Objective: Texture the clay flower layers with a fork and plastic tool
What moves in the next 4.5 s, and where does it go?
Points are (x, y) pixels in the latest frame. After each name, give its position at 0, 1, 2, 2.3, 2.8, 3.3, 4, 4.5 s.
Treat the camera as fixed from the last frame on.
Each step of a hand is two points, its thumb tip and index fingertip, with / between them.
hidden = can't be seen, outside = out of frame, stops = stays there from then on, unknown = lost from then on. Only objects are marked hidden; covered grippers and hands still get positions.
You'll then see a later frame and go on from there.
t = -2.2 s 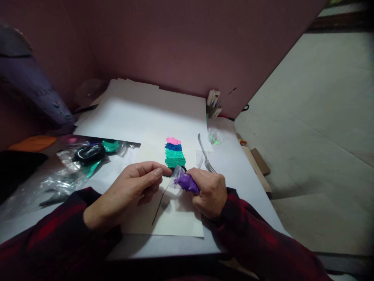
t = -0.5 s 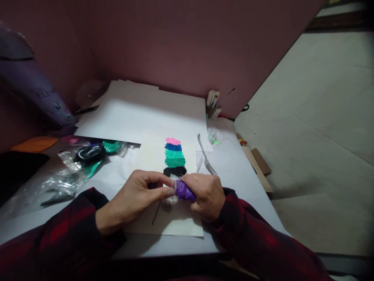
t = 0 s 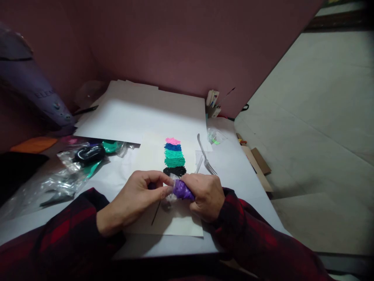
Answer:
left hand: (175, 187)/(175, 189) (174, 182)/(173, 186) (177, 182)/(173, 194) (177, 187)/(171, 200) (176, 180)/(171, 192) (175, 183)/(174, 189) (172, 183)/(174, 181) (172, 192)/(176, 193)

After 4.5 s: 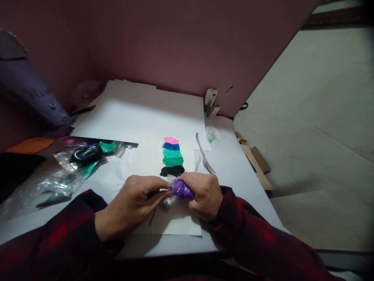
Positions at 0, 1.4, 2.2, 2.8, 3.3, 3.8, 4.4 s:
left hand: (169, 191)/(174, 192) (167, 186)/(172, 182) (168, 195)/(176, 192) (167, 188)/(172, 184) (166, 185)/(171, 187) (168, 193)/(167, 200) (172, 183)/(167, 188)

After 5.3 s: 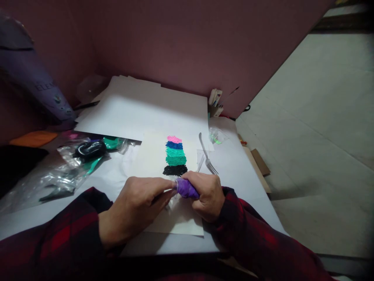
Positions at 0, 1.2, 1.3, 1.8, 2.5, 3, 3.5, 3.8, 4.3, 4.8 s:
left hand: (171, 192)/(177, 191) (173, 190)/(176, 183) (174, 187)/(176, 186) (179, 189)/(171, 196) (175, 182)/(176, 183) (176, 189)/(176, 193) (173, 176)/(171, 183) (176, 190)/(177, 187) (168, 172)/(164, 179) (176, 187)/(176, 190)

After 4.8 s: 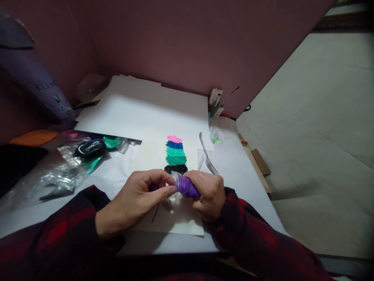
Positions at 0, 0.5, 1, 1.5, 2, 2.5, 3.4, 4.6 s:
clear plastic bag of purple clay: (185, 186) (185, 184) (184, 183) (185, 185) (185, 184) (186, 184) (184, 185) (183, 177)
small lump of purple clay: (154, 187) (153, 187) (148, 180) (155, 186) (154, 183) (156, 181) (153, 187) (151, 178)
left hand: (176, 187)/(176, 190) (176, 186)/(176, 184) (170, 176)/(166, 180) (176, 188)/(173, 190) (173, 180)/(167, 187) (175, 183)/(172, 186) (177, 185)/(174, 191) (172, 175)/(165, 183)
right hand: (193, 193)/(183, 184) (195, 193)/(184, 183) (195, 192)/(184, 183) (194, 193)/(183, 183) (197, 192)/(185, 183) (196, 192)/(185, 183) (194, 194)/(183, 184) (195, 180)/(187, 167)

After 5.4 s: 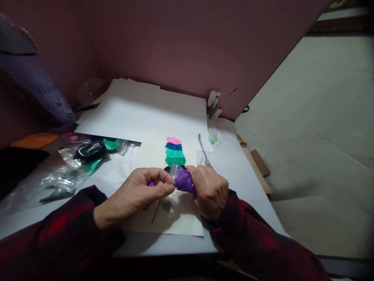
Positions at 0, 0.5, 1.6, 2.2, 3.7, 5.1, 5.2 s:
clear plastic bag of purple clay: (183, 179) (182, 179) (193, 154) (189, 162) (190, 164) (188, 170) (188, 170)
small lump of purple clay: (151, 184) hidden hidden hidden hidden (160, 172) (160, 172)
left hand: (177, 185)/(172, 187) (174, 177)/(169, 184) (187, 150)/(178, 156) (184, 164)/(178, 169) (179, 168)/(176, 173) (180, 173)/(181, 168) (180, 174)/(181, 169)
right hand: (194, 178)/(187, 169) (194, 178)/(187, 169) (187, 161)/(191, 146) (185, 168)/(188, 152) (181, 175)/(189, 156) (180, 179)/(184, 164) (180, 179)/(183, 164)

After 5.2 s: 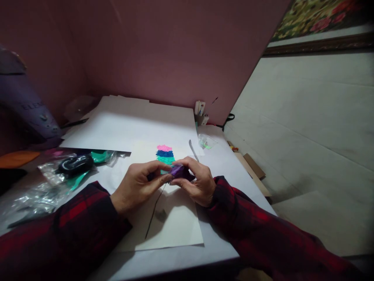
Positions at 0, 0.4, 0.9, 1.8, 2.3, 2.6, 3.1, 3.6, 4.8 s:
clear plastic bag of purple clay: (179, 171) (177, 174) (178, 177) (179, 178) (178, 173) (178, 177) (168, 183) (168, 187) (168, 180)
left hand: (171, 176)/(171, 171) (170, 176)/(173, 179) (172, 179)/(173, 177) (173, 178)/(176, 175) (170, 167)/(169, 166) (169, 172)/(170, 174) (166, 173)/(165, 179) (167, 171)/(166, 178) (166, 167)/(166, 166)
right hand: (172, 182)/(173, 166) (170, 185)/(172, 168) (171, 187)/(169, 169) (171, 184)/(170, 178) (171, 180)/(173, 169) (177, 175)/(174, 169) (177, 173)/(178, 175) (177, 172)/(178, 176) (179, 170)/(180, 174)

